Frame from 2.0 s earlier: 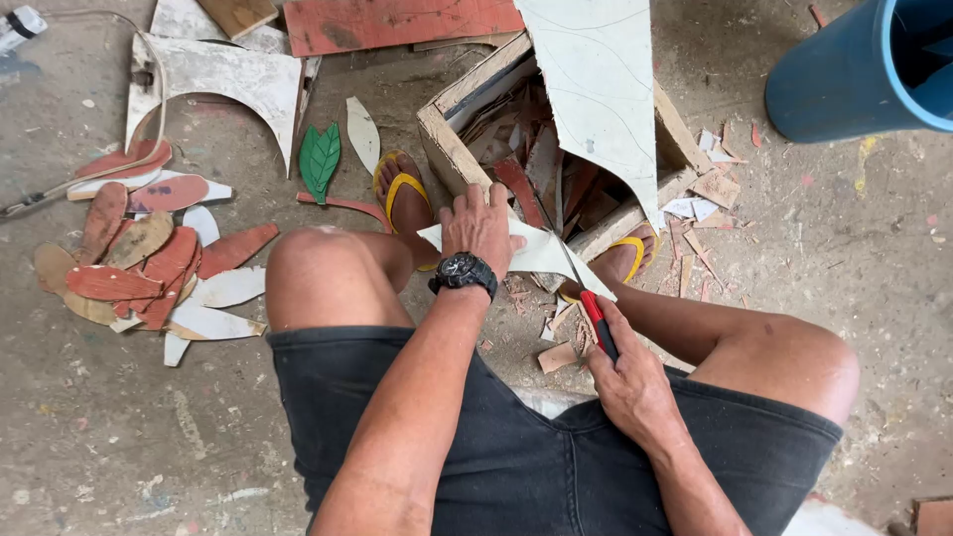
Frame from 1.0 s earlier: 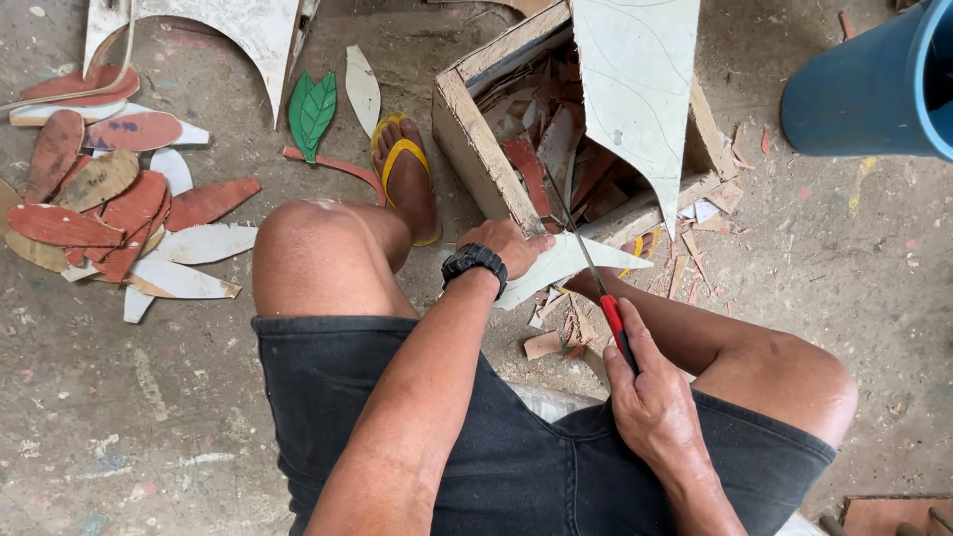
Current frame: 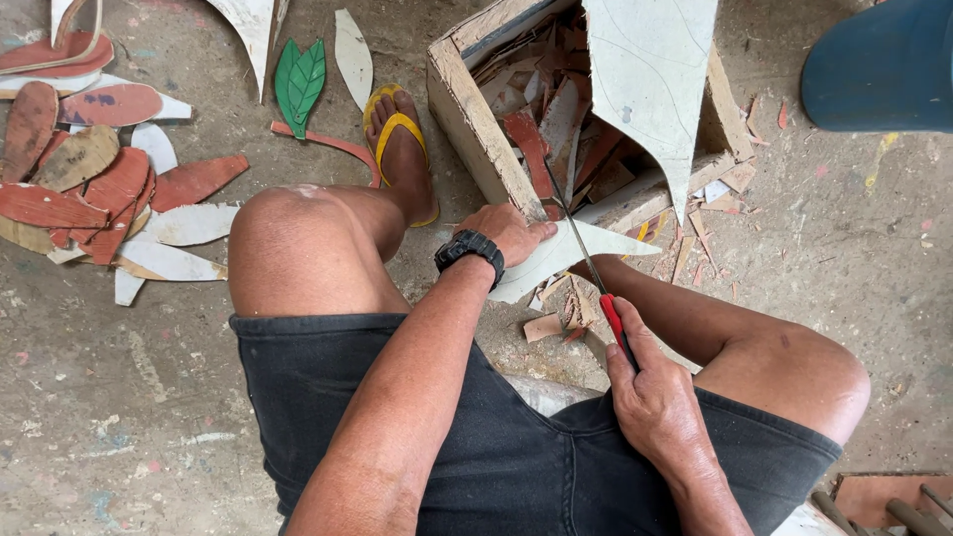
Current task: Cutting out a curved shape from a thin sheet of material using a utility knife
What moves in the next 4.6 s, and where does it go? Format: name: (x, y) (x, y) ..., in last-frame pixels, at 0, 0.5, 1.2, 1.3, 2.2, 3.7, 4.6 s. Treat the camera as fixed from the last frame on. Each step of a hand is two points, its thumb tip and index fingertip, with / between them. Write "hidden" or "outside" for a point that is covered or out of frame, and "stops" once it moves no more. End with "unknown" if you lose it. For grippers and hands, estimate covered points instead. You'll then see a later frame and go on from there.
thin saw with red and black handle: (600, 284) (589, 263) (595, 285) (590, 282) (586, 279) (600, 302) (604, 299)
left hand: (557, 225)/(518, 231) (551, 225)/(525, 238) (544, 225)/(513, 252) (539, 225)/(511, 252) (549, 222)/(522, 245) stops
right hand: (614, 351)/(618, 296) (598, 323)/(602, 273) (610, 350)/(615, 293) (602, 344)/(607, 290) (604, 350)/(609, 293) (622, 380)/(625, 322) (624, 373)/(628, 313)

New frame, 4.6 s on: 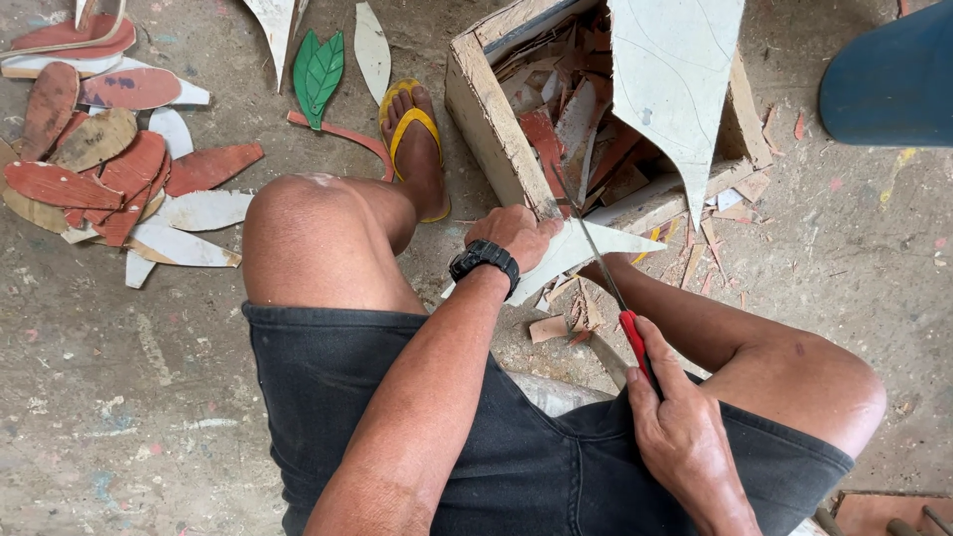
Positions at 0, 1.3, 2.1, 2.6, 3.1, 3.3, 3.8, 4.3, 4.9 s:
thin saw with red and black handle: (618, 301) (586, 251) (586, 250) (593, 258) (580, 243) (571, 219) (623, 308) (589, 259) (577, 235)
right hand: (635, 376)/(641, 315) (593, 301)/(596, 254) (600, 311)/(600, 259) (608, 321)/(607, 272) (593, 293)/(596, 245) (582, 268)/(587, 223) (650, 383)/(649, 318) (609, 327)/(606, 272) (587, 287)/(588, 240)

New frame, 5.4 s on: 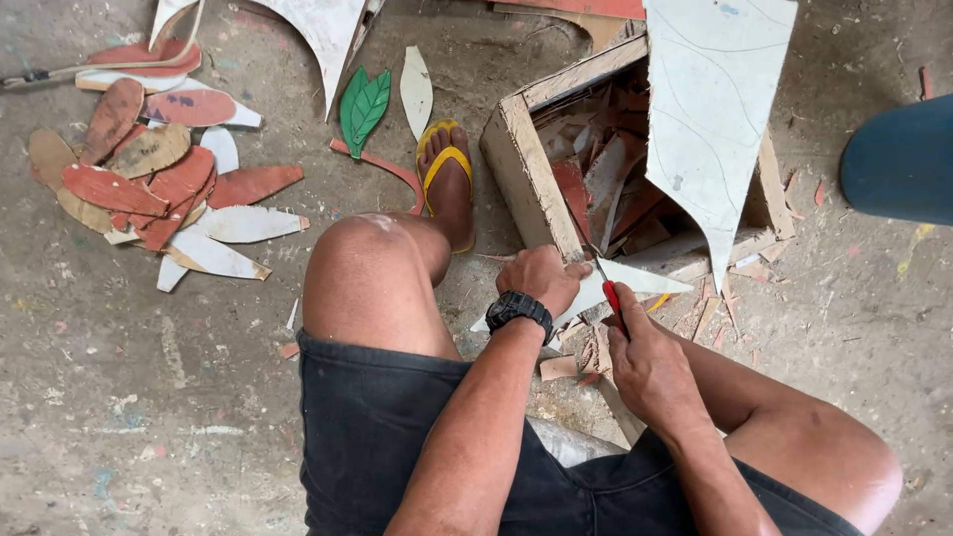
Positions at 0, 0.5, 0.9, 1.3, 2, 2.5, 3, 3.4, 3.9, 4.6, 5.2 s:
thin saw with red and black handle: (603, 277) (608, 279) (611, 278) (614, 297) (605, 284) (618, 307) (633, 310) (635, 341) (631, 335) (606, 280) (633, 311)
left hand: (584, 262)/(559, 276) (590, 269)/(563, 280) (587, 265)/(561, 279) (596, 273)/(565, 275) stops
right hand: (619, 329)/(620, 283) (620, 328)/(625, 282) (619, 332)/(625, 287) (618, 352)/(634, 304) (613, 333)/(621, 292) (629, 372)/(637, 317) (644, 378)/(656, 323) (650, 415)/(657, 358) (644, 403)/(649, 347) (615, 331)/(621, 290) (645, 382)/(657, 326)

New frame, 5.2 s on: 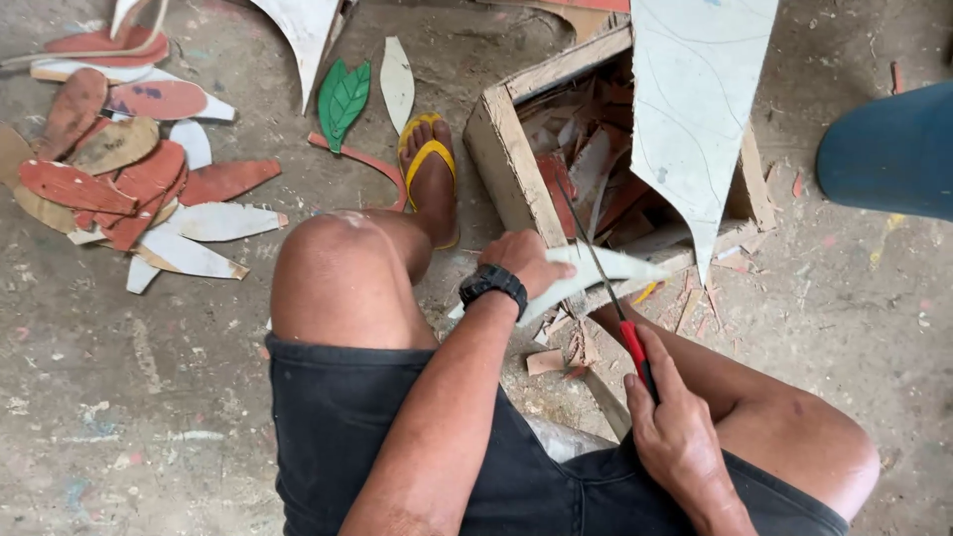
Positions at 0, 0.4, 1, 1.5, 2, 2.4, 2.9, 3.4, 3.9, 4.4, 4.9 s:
thin saw with red and black handle: (618, 308) (621, 332) (618, 331) (618, 337) (622, 339) (597, 298) (585, 273) (588, 272) (613, 268) (618, 328) (616, 328)
right hand: (631, 379)/(642, 323) (635, 403)/(645, 346) (631, 402)/(640, 346) (632, 410)/(641, 355) (635, 412)/(644, 355) (609, 359)/(611, 310) (592, 321)/(592, 275) (593, 326)/(599, 284) (624, 330)/(632, 283) (631, 400)/(641, 346) (628, 400)/(638, 344)

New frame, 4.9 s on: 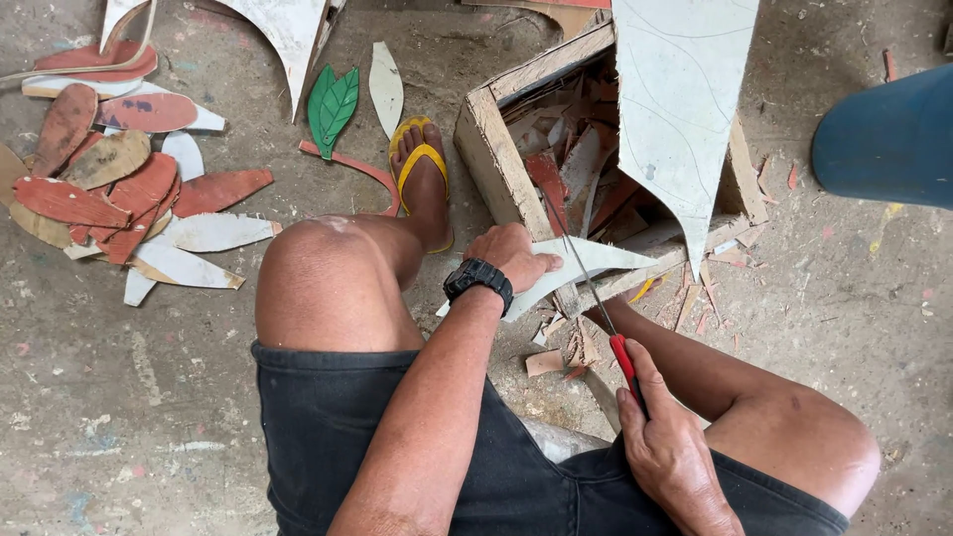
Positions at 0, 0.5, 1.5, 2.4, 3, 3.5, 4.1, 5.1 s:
thin saw with red and black handle: (609, 323) (609, 326) (626, 348) (624, 353) (629, 354) (572, 271) (573, 273) (627, 352)
right hand: (623, 396)/(632, 339) (623, 397)/(632, 341) (649, 425)/(650, 362) (646, 425)/(652, 364) (652, 428)/(660, 365) (581, 320)/(581, 269) (584, 320)/(583, 271) (651, 418)/(649, 358)

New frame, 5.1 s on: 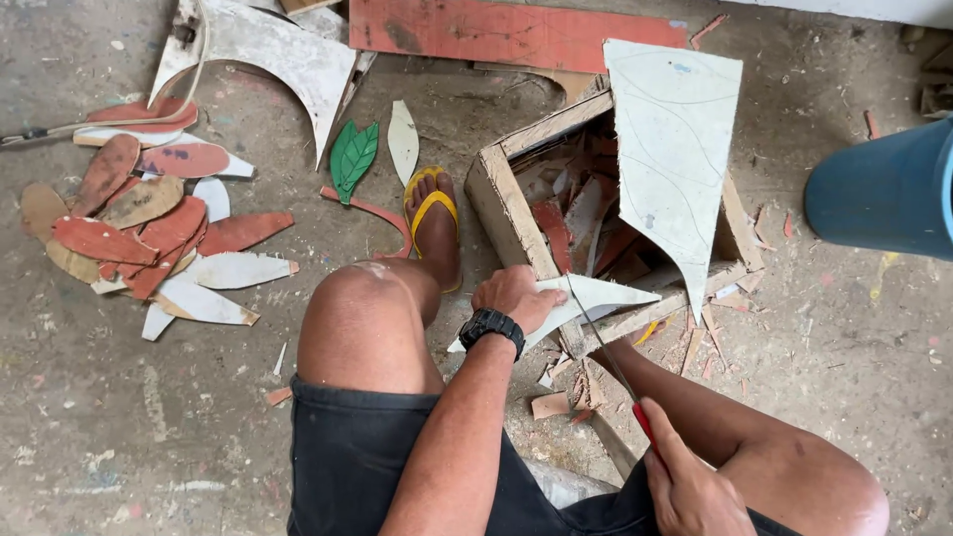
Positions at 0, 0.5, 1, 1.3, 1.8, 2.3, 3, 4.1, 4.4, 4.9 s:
thin saw with red and black handle: (628, 390) (581, 311) (623, 385) (582, 310) (606, 361) (603, 356) (602, 350) (594, 334) (601, 352) (587, 335)
small pointed white sheet piece: (570, 296) (572, 299) (572, 298) (572, 302) (572, 300) (574, 302) (573, 303) (577, 301) (575, 305) (554, 321)
right hand: (653, 457)/(650, 397) (591, 358)/(592, 311) (646, 452)/(645, 392) (591, 352)/(595, 309) (623, 416)/(618, 363) (614, 414)/(616, 357) (610, 410)/(612, 355) (601, 381)/(597, 332) (612, 413)/(608, 358) (593, 392)/(594, 347)

